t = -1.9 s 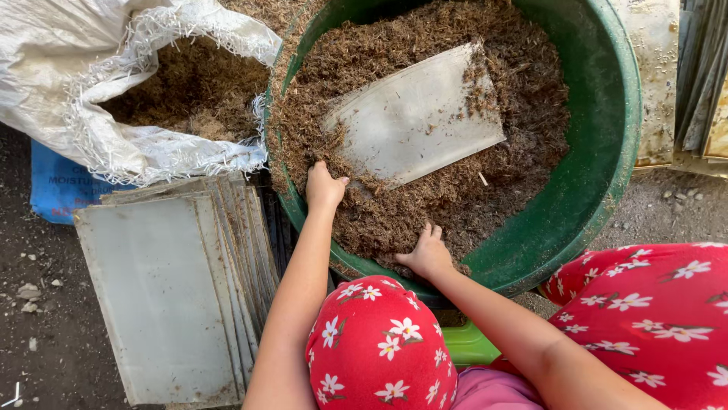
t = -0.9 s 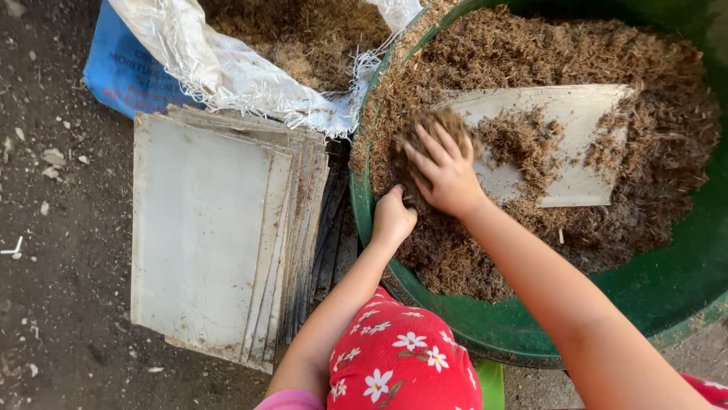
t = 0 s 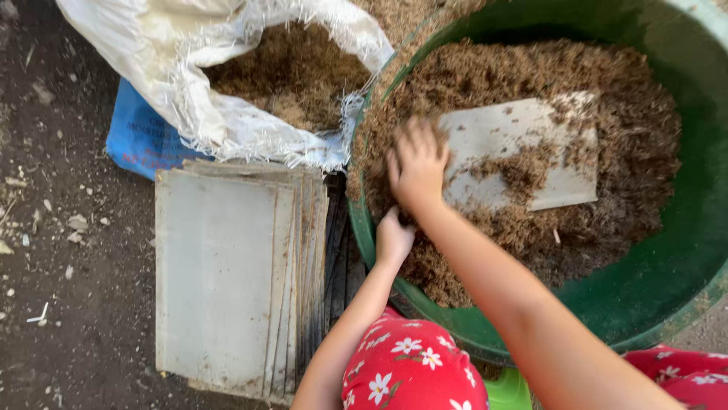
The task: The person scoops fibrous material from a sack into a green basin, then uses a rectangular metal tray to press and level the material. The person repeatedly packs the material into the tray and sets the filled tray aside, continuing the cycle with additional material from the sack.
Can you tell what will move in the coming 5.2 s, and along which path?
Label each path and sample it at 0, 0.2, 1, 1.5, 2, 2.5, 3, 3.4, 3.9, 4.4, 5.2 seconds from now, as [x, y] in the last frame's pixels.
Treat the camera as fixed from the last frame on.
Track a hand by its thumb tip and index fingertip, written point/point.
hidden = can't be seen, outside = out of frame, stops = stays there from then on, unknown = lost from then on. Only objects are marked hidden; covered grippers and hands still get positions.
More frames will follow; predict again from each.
rectangular metal sheet: [512, 155] [501, 160] [489, 157] [492, 151] [498, 148] [494, 147] [484, 164] [478, 167] [476, 168] [489, 154] [479, 146]
clump of damp brown fiber: [419, 142] [466, 179] [531, 202] [524, 243] [440, 233] [453, 205] [543, 107] [584, 122] [575, 101] [534, 168] hidden
left hand: [413, 222]/[402, 204] [416, 224]/[403, 218] [412, 224]/[399, 223] [415, 195]/[402, 205] [428, 201]/[400, 190] [419, 208]/[404, 202] [415, 219]/[389, 230] [417, 225]/[393, 238] [413, 226]/[389, 237] [418, 215]/[393, 226] [408, 142]/[378, 130]
right hand: [391, 156]/[400, 126] [453, 201]/[454, 167] [512, 189]/[518, 167] [463, 245]/[504, 238] [421, 275]/[424, 247] [437, 233]/[459, 186] [521, 115]/[522, 108] [565, 128]/[560, 129] [556, 110]/[564, 95] [510, 172]/[536, 144] [484, 238]/[514, 217]

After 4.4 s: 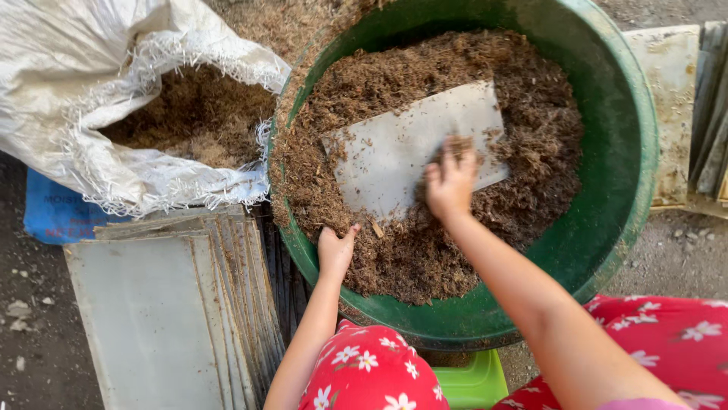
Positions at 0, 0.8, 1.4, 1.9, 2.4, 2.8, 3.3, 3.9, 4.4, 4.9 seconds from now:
rectangular metal sheet: [416, 150] [404, 145] [393, 144] [475, 66] [385, 147] [400, 149] [410, 156] [414, 154] [408, 165] [408, 161]
clump of damp brown fiber: hidden hidden hidden hidden hidden hidden [419, 263] [395, 179] [505, 137] [484, 176]
left hand: [359, 223]/[338, 239] [329, 157]/[300, 150] [322, 154]/[300, 145] [392, 57]/[415, 34] [291, 200]/[271, 175] [327, 202]/[311, 186] [351, 217]/[333, 196] [348, 218]/[334, 205] [355, 232]/[339, 217] [353, 230]/[337, 216]
right hand: [432, 165]/[449, 134] [425, 231]/[449, 205] [391, 294]/[401, 245] [383, 290]/[399, 244] [387, 291]/[400, 246] [396, 297]/[409, 250] [413, 277]/[421, 244] [351, 217]/[363, 179] [494, 137]/[509, 123] [464, 172]/[474, 144]

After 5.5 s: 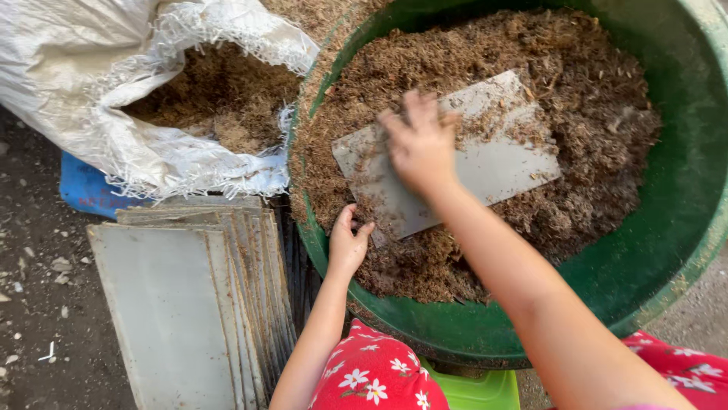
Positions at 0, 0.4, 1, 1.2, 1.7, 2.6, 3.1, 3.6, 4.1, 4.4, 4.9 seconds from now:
rectangular metal sheet: [448, 156] [447, 154] [457, 144] [462, 142] [470, 141] [455, 148] [447, 151] [447, 146] [449, 153] [459, 145] [469, 141]
clump of damp brown fiber: [419, 123] [590, 86] [521, 151] [461, 146] [387, 110] [447, 116] [562, 139] [402, 168] [550, 166] [463, 157] [436, 211]
left hand: [372, 224]/[355, 205] [375, 220]/[358, 200] [392, 215]/[371, 194] [396, 222]/[382, 205] [398, 220]/[379, 203] [388, 225]/[369, 209] [377, 227]/[362, 212] [375, 228]/[359, 211] [377, 231]/[363, 215] [386, 225]/[362, 211] [372, 229]/[365, 206]
right hand: [397, 134]/[381, 110] [554, 95]/[560, 64] [518, 146]/[531, 121] [456, 139]/[497, 108] [375, 125]/[376, 91] [441, 133]/[445, 104] [546, 137]/[570, 125] [402, 179]/[397, 148] [539, 168]/[568, 151] [451, 158]/[467, 131] [442, 227]/[418, 204]

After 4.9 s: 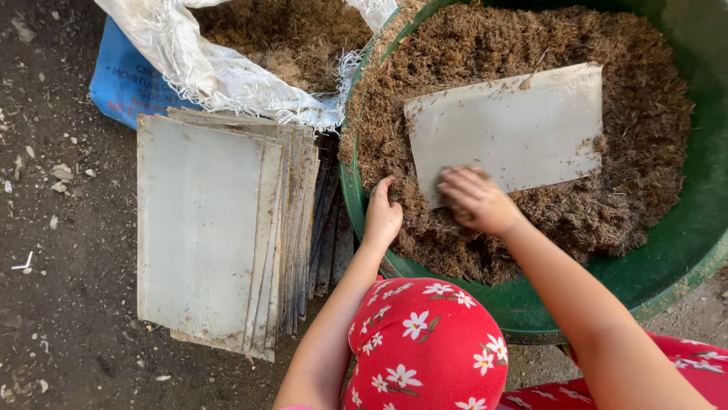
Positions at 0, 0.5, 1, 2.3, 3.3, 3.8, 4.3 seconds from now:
rectangular metal sheet: [505, 134] [498, 137] [489, 141] [513, 111] [190, 149] [196, 226] [220, 235]
clump of damp brown fiber: [461, 194] [442, 136] [596, 117] hidden hidden hidden hidden
left hand: [394, 199]/[392, 177] [424, 193]/[399, 167] [419, 192]/[395, 167] [443, 66]/[420, 55] [63, 163]/[68, 151] [164, 270]/[166, 266] [110, 187]/[75, 179]
right hand: [462, 211]/[445, 183] [435, 158]/[431, 122] [581, 122]/[597, 105] [677, 135]/[689, 93] [649, 141]/[650, 100] [631, 117]/[648, 75] [603, 68]/[604, 17]

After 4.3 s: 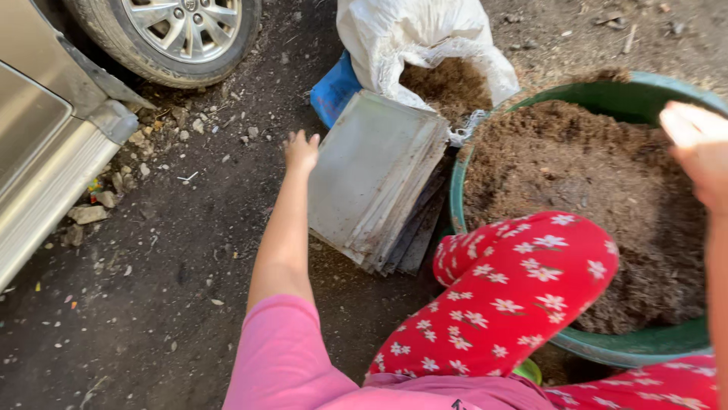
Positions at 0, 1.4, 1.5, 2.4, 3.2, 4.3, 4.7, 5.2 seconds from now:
handful of dry tan fiber: hidden hidden hidden hidden [429, 133] [513, 94] [526, 183] [558, 252]
frayed white sack strands: hidden hidden hidden hidden hidden [511, 116] [509, 141] [517, 186]
left hand: [322, 129]/[302, 121] [365, 125]/[346, 97] [380, 122]/[365, 92] [470, 116]/[434, 100] [457, 149]/[447, 115] [524, 110]/[532, 72] [553, 190]/[553, 181] [570, 299]/[581, 256]
right hand: [662, 125]/[665, 108] [503, 91]/[505, 82] [576, 95]/[584, 68] [553, 220]/[575, 207] [553, 225]/[575, 211] [578, 242]/[607, 237] [570, 288]/[588, 285] [559, 295]/[576, 288]

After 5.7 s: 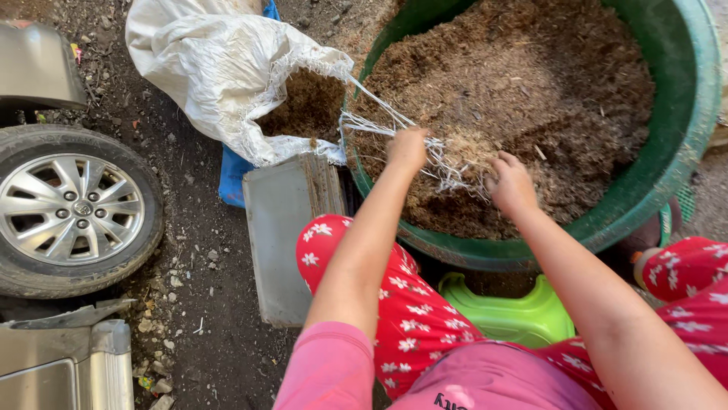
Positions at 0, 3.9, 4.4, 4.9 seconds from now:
white woven sack: [233, 80] [257, 130] [262, 111] [254, 117]
handful of dry tan fiber: hidden hidden [337, 107] [351, 89]
left hand: [416, 147]/[434, 128] [258, 121]/[254, 107] [261, 115]/[254, 104] [296, 96]/[283, 60]
right hand: [485, 174]/[487, 154] [339, 112]/[326, 95] [339, 135]/[326, 111] [365, 108]/[348, 70]

